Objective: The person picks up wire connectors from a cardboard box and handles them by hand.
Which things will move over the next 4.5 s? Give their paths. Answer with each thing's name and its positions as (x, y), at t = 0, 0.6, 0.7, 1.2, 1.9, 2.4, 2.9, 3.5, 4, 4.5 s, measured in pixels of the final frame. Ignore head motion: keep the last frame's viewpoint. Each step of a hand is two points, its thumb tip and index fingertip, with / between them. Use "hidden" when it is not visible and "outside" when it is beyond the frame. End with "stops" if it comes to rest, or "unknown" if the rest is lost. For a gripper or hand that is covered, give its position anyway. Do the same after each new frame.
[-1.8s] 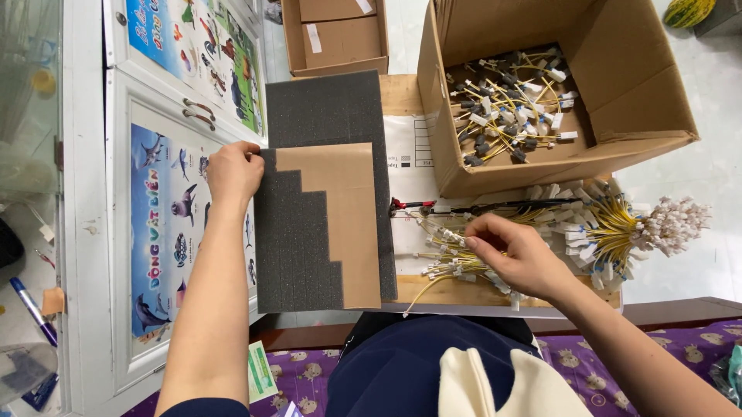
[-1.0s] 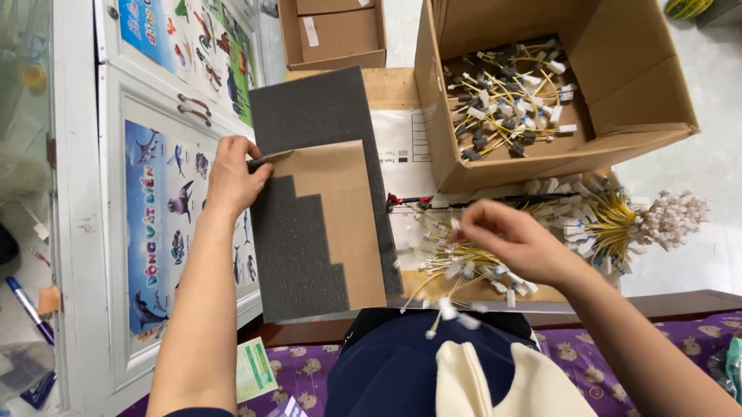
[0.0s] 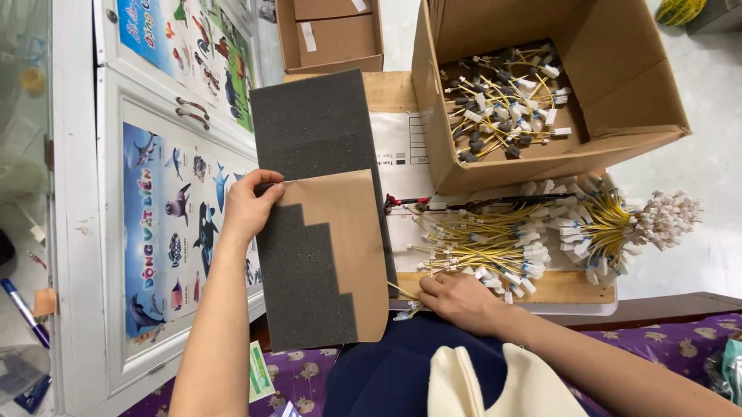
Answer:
gray foam sheet with brown backing: (321, 259) (318, 263) (319, 261) (321, 260) (322, 266) (315, 276) stops
loose yellow wire connector: (402, 292) (408, 314) stops
yellow wire with white connectors: hidden hidden (448, 212) (421, 204) (409, 202) (413, 201) (415, 204) (419, 203) (424, 211) (412, 220)
small gray foam square: hidden hidden hidden hidden (264, 213) (397, 219) (408, 210) (411, 210) (407, 210) (399, 215)
left hand: (279, 186)/(279, 179) (274, 186)/(273, 179) (274, 186)/(279, 180) (269, 196)/(268, 187) (275, 214)/(259, 207) (389, 226)/(381, 212) (403, 221)/(398, 219) (410, 218)/(430, 238) (343, 185)/(416, 196) (350, 191)/(380, 167)
right hand: (434, 307)/(426, 297) (468, 240)/(474, 224) (462, 239)/(459, 208) (428, 209)/(424, 199) (411, 206)/(410, 197) (419, 206)/(416, 198) (421, 206)/(415, 196) (426, 206)/(426, 194) (431, 215)/(431, 210) (422, 226)/(418, 210)

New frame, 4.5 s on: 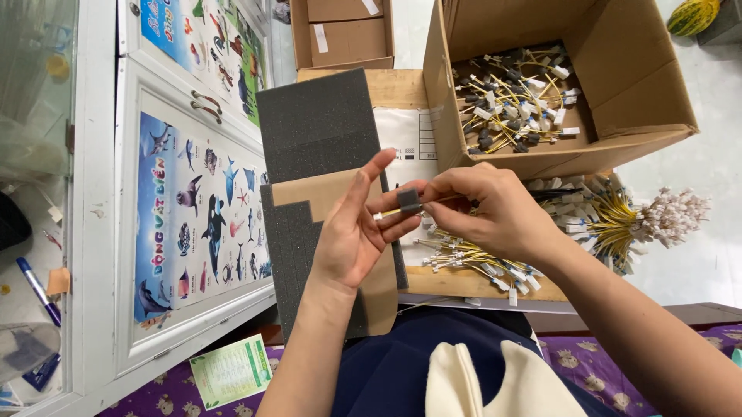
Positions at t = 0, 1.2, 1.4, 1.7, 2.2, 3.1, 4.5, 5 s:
yellow wire with white connectors: hidden hidden hidden (436, 209) (412, 198) (422, 194) (428, 221) hidden
small gray foam square: (326, 229) (326, 229) (326, 228) (326, 227) (354, 208) (416, 198) (420, 221) hidden
left hand: (363, 175)/(392, 155) (312, 220)/(302, 192) (332, 244)/(330, 209) (334, 243)/(328, 228) (351, 220)/(343, 217) (415, 197)/(412, 200) (425, 230)/(408, 184) (337, 246)/(328, 212)
right hand: (432, 211)/(428, 197) (457, 202)/(451, 192) (463, 231)/(450, 225) (448, 228)/(451, 219) (420, 200)/(413, 194) (435, 200)/(428, 187) (439, 215)/(440, 223) (460, 221)/(453, 212)

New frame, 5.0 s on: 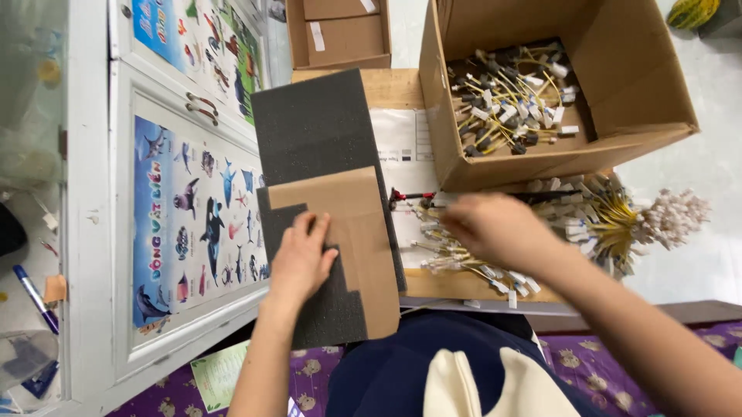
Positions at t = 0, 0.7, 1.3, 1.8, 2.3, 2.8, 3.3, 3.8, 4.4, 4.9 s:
yellow wire with white connectors: hidden (445, 216) (432, 207) (410, 196) (423, 195) (427, 198) (421, 213) (415, 221) hidden hidden
small gray foam square: hidden (331, 256) (326, 215) (381, 214) (413, 203) (415, 199) (405, 218) (401, 224) hidden hidden
left hand: (331, 251)/(321, 216) (343, 271)/(326, 262) (324, 226)/(317, 221) (378, 225)/(375, 215) (407, 212)/(403, 211) (410, 207)/(419, 216) (403, 225)/(404, 190) (398, 240)/(385, 186) (339, 270)/(330, 234) (342, 290)/(336, 278)
right hand: (453, 225)/(446, 216) (456, 229)/(459, 222) (441, 213)/(439, 201) (418, 201)/(415, 193) (427, 202)/(426, 190) (431, 201)/(431, 187) (426, 218)/(422, 210) (424, 226)/(424, 219) (474, 248)/(476, 235) (446, 214)/(447, 208)

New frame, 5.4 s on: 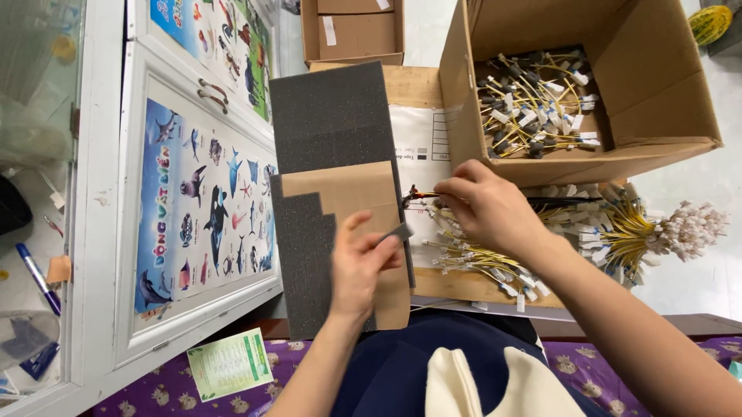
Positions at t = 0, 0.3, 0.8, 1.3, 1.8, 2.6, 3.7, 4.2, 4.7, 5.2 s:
yellow wire with white connectors: (434, 196) (437, 194) (438, 194) (439, 204) (440, 221) hidden hidden hidden hidden hidden
small gray foam square: (400, 234) (430, 205) (432, 200) (428, 205) (429, 221) hidden hidden hidden hidden hidden
yellow wire with white connectors: hidden hidden hidden hidden hidden hidden (435, 192) (443, 193) (443, 192) (445, 215)
small gray foam square: (360, 292) (360, 292) (360, 292) (360, 292) (360, 292) (360, 292) (409, 224) (431, 200) (431, 197) (432, 216)
left hand: (390, 238)/(379, 229) (424, 217)/(421, 210) (428, 199)/(427, 201) (355, 190)/(432, 198) (384, 197)/(414, 183) (360, 290)/(356, 250) (400, 233)/(391, 212) (426, 207)/(424, 205) (395, 202)/(445, 216) (432, 221)/(426, 186)
right hand: (444, 203)/(439, 191) (445, 203)/(439, 188) (449, 205)/(441, 191) (451, 220)/(448, 205) (455, 235)/(447, 218) (489, 236)/(487, 226) (443, 200)/(442, 187) (445, 198)/(441, 187) (450, 195)/(451, 185) (458, 222)/(455, 208)

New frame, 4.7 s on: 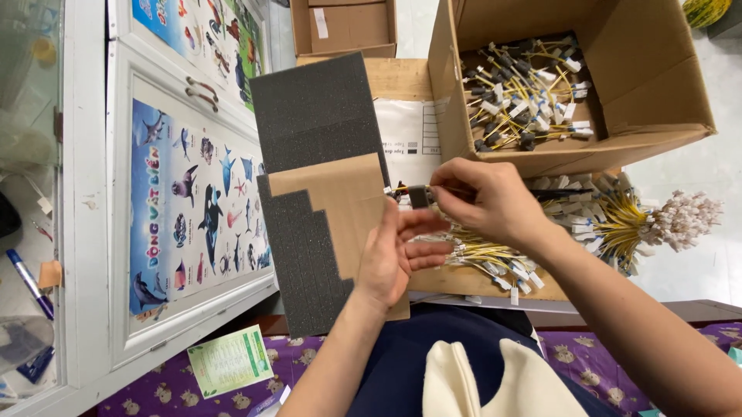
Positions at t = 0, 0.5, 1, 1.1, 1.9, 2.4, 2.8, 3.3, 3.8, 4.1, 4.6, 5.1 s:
yellow wire with white connectors: (430, 191) (433, 215) (436, 219) (437, 225) hidden hidden hidden hidden hidden hidden hidden hidden
small gray foam square: (419, 197) (420, 216) (424, 222) (425, 228) hidden hidden hidden hidden hidden hidden hidden hidden
yellow wire with white connectors: hidden hidden hidden hidden hidden (458, 212) (410, 195) (425, 191) (429, 195) (433, 194) (433, 208) (433, 228)
small gray foam square: (298, 200) (298, 200) (298, 200) (298, 200) (298, 200) (299, 204) (309, 211) (413, 216) (420, 203) (424, 199) (419, 208) (422, 226)
left hand: (382, 203)/(434, 215) (419, 221)/(414, 185) (425, 238)/(403, 173) (430, 237)/(411, 179) (306, 221)/(297, 189) (312, 218)/(293, 205) (319, 212)/(306, 211) (410, 221)/(405, 206) (414, 211)/(412, 205) (421, 195)/(414, 196) (348, 197)/(425, 199) (380, 203)/(402, 187)
right hand: (437, 194)/(438, 184) (446, 222)/(442, 208) (444, 222)/(444, 220) (444, 220)/(447, 228) (493, 223)/(494, 225) (459, 219)/(459, 208) (413, 192)/(397, 170) (434, 198)/(432, 183) (436, 199)/(430, 185) (440, 204)/(433, 187) (446, 219)/(443, 209) (451, 244)/(444, 230)

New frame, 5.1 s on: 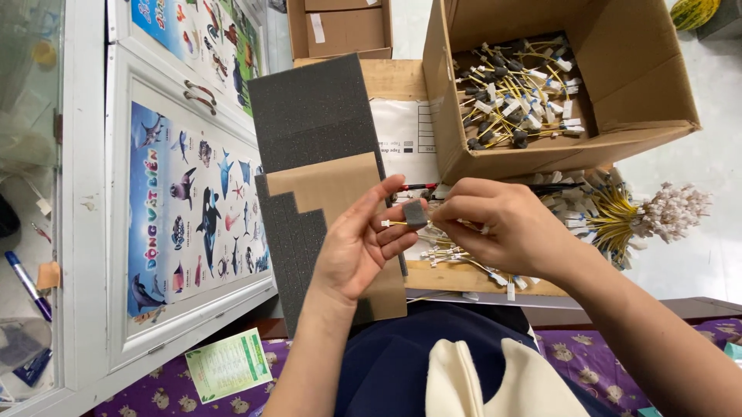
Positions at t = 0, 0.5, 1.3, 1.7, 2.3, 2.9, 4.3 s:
small gray foam square: (414, 214) (425, 227) hidden hidden hidden hidden hidden
yellow wire with white connectors: hidden hidden hidden (442, 190) (420, 188) (425, 187) (420, 211)
small gray foam square: (312, 220) (312, 220) (312, 220) (316, 225) (402, 214) (416, 196) (405, 212)
left hand: (374, 197)/(396, 181) (425, 246)/(407, 175) (319, 237)/(310, 202) (326, 237)/(312, 224) (391, 219)/(384, 201) (408, 207)/(409, 203) (375, 208)/(380, 163)
right hand: (444, 235)/(437, 221) (441, 223)/(444, 234) (507, 243)/(493, 237) (439, 194)/(439, 188) (426, 197)/(415, 182) (428, 197)/(417, 181) (433, 219)/(428, 210)

